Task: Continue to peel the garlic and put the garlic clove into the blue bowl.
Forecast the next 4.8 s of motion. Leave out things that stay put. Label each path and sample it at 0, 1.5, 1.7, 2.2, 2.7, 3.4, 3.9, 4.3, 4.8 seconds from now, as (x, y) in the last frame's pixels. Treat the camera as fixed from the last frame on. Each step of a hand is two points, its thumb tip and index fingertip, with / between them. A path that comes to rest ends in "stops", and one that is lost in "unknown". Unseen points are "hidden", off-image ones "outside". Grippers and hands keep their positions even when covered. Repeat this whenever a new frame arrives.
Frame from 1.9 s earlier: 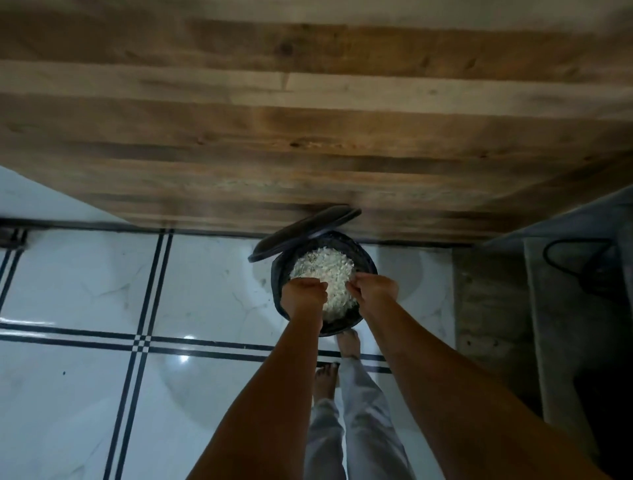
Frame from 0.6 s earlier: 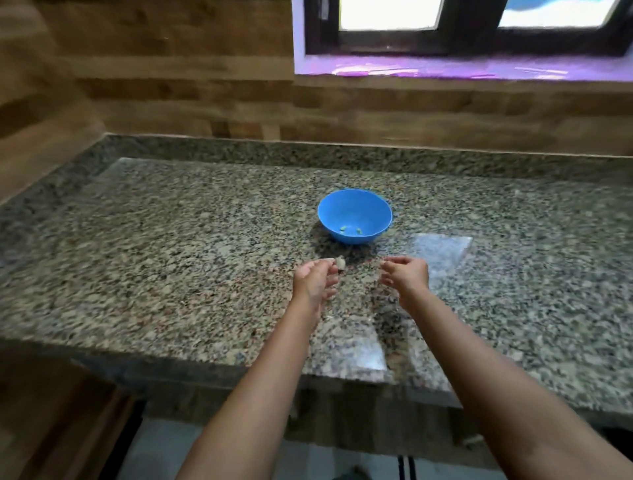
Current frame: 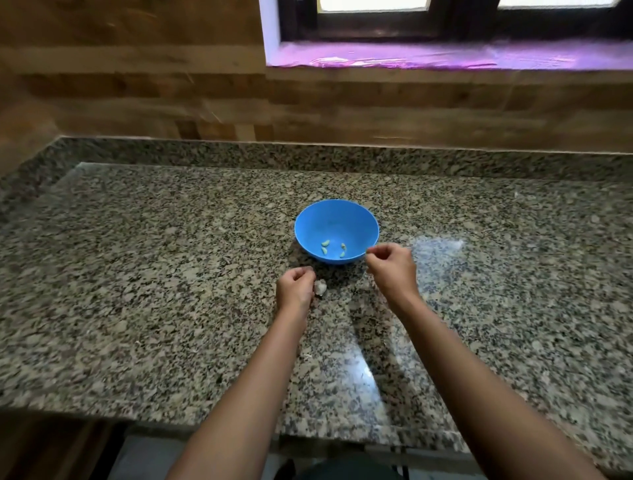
garlic bulb: (320, 287) (332, 292) (317, 296) (319, 288) stops
small garlic clove: (368, 253) (322, 246) stops
small garlic clove: hidden hidden (346, 306) (347, 318) (342, 307) (353, 310) (368, 307) (353, 312) (355, 313)
left hand: (311, 273)/(313, 271) (337, 296)/(337, 283) (325, 302)/(319, 289) (321, 306)/(306, 280) (344, 305)/(341, 304) (350, 300)/(353, 308) (347, 322)/(349, 326) (354, 315)/(353, 313) (358, 316)/(354, 314)
right hand: (368, 256)/(366, 252) (342, 287)/(341, 287) (346, 298)/(346, 299) (346, 315)/(347, 315) (346, 314)/(337, 307) (351, 315)/(348, 311) (370, 307)/(365, 300) (354, 314)/(350, 309) (355, 313)/(351, 312)

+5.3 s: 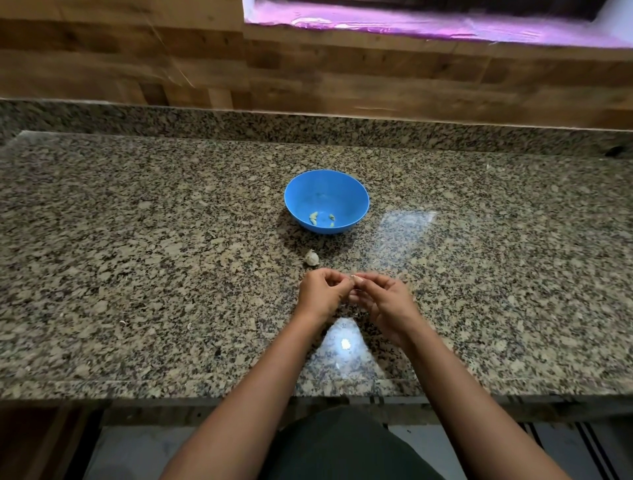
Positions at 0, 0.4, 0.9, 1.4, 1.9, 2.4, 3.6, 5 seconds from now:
small garlic clove: (353, 278) (352, 278) (351, 275) (356, 280) (354, 279) (354, 280) (364, 274) (352, 265)
left hand: (356, 279)/(350, 281) (353, 278)/(349, 283) (347, 274)/(349, 275) (347, 277)/(346, 273) (353, 276)/(350, 276) (353, 278)/(351, 281) (339, 280)/(338, 274) (352, 266)/(352, 265)
right hand: (356, 281)/(351, 278) (353, 280)/(351, 276) (353, 277)/(351, 271) (358, 281)/(353, 273) (353, 281)/(352, 275) (357, 282)/(357, 270) (363, 279)/(363, 269) (354, 268)/(352, 261)

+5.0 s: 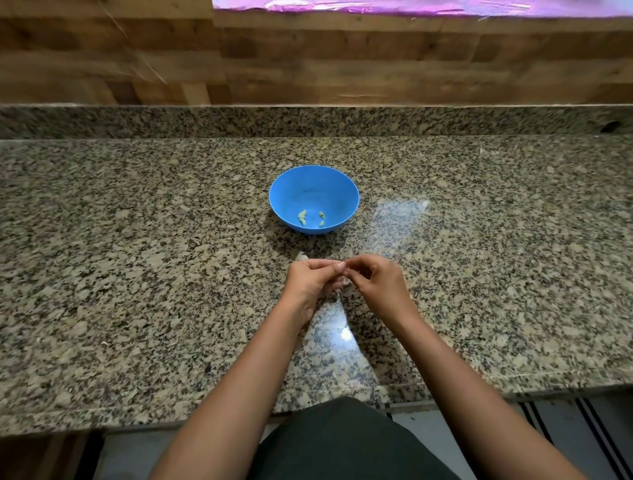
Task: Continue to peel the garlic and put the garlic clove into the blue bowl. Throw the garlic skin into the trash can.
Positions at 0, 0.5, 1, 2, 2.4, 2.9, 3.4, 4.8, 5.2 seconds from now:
small garlic clove: (344, 267) (345, 260) (358, 258) (347, 250) stops
papery garlic skin: hidden (349, 320) (349, 320) (349, 320) (349, 320) (353, 296) (169, 444) outside hidden
left hand: (344, 268)/(345, 267) (345, 259)/(346, 260) (356, 259)/(357, 255) (346, 252)/(346, 246) (342, 260)/(342, 248) (341, 295)/(344, 293) (161, 442)/(154, 440) outside outside
right hand: (346, 270)/(344, 262) (370, 267)/(365, 264) (356, 261)/(358, 258) (358, 264)/(357, 260) (345, 283)/(340, 277) (363, 297)/(358, 293) (186, 448)/(178, 451) outside outside

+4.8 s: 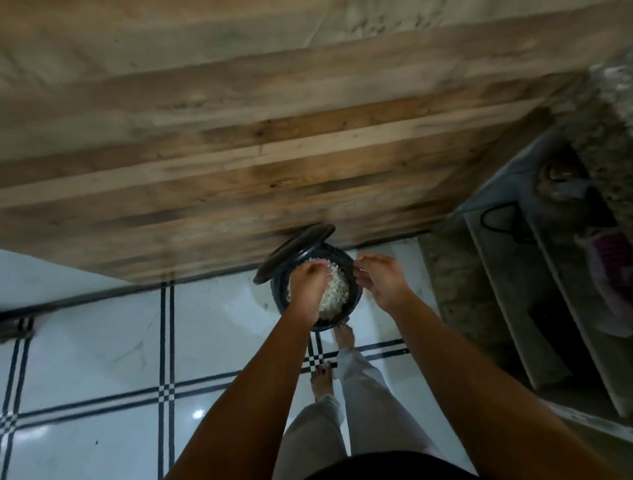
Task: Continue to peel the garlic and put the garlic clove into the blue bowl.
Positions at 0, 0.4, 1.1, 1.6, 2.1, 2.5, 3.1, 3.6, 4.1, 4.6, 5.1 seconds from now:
left hand: (322, 266)/(330, 264) (590, 313)/(605, 321) outside outside outside outside outside outside outside outside outside
right hand: (355, 264)/(354, 262) outside outside outside outside outside outside outside outside outside outside

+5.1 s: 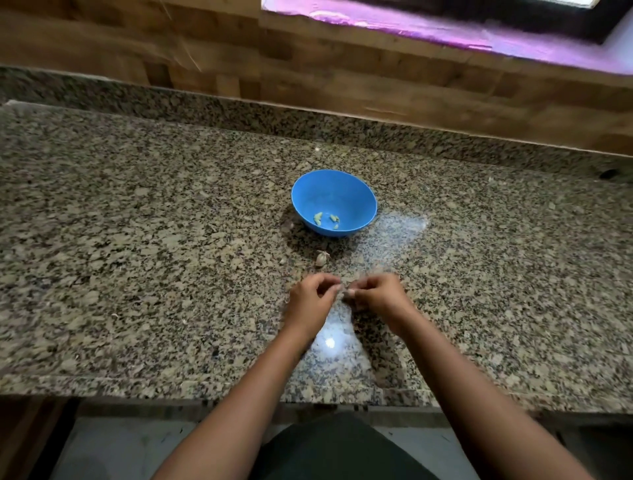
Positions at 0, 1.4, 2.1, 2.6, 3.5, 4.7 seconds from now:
small garlic clove: (346, 291) (375, 276) (367, 281) stops
left hand: (336, 284)/(339, 281) (351, 283)/(354, 285) (367, 282)/(363, 282) (364, 280)/(361, 284) (361, 278)/(358, 276) (352, 279)/(356, 274)
right hand: (349, 293)/(348, 292) (378, 273)/(371, 266) (368, 283)/(360, 276) (364, 285)/(360, 278) (360, 282)/(358, 274) (366, 282)/(360, 275)

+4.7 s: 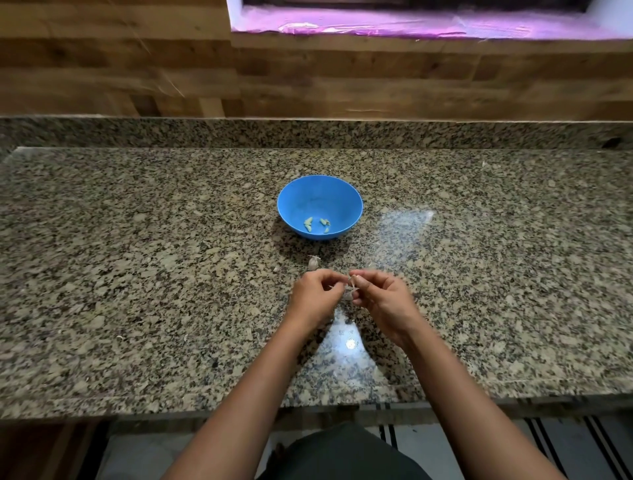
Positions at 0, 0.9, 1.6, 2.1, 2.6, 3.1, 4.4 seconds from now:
right hand: (355, 282)/(348, 275) (342, 285)/(341, 277) (348, 284)/(343, 283) stops

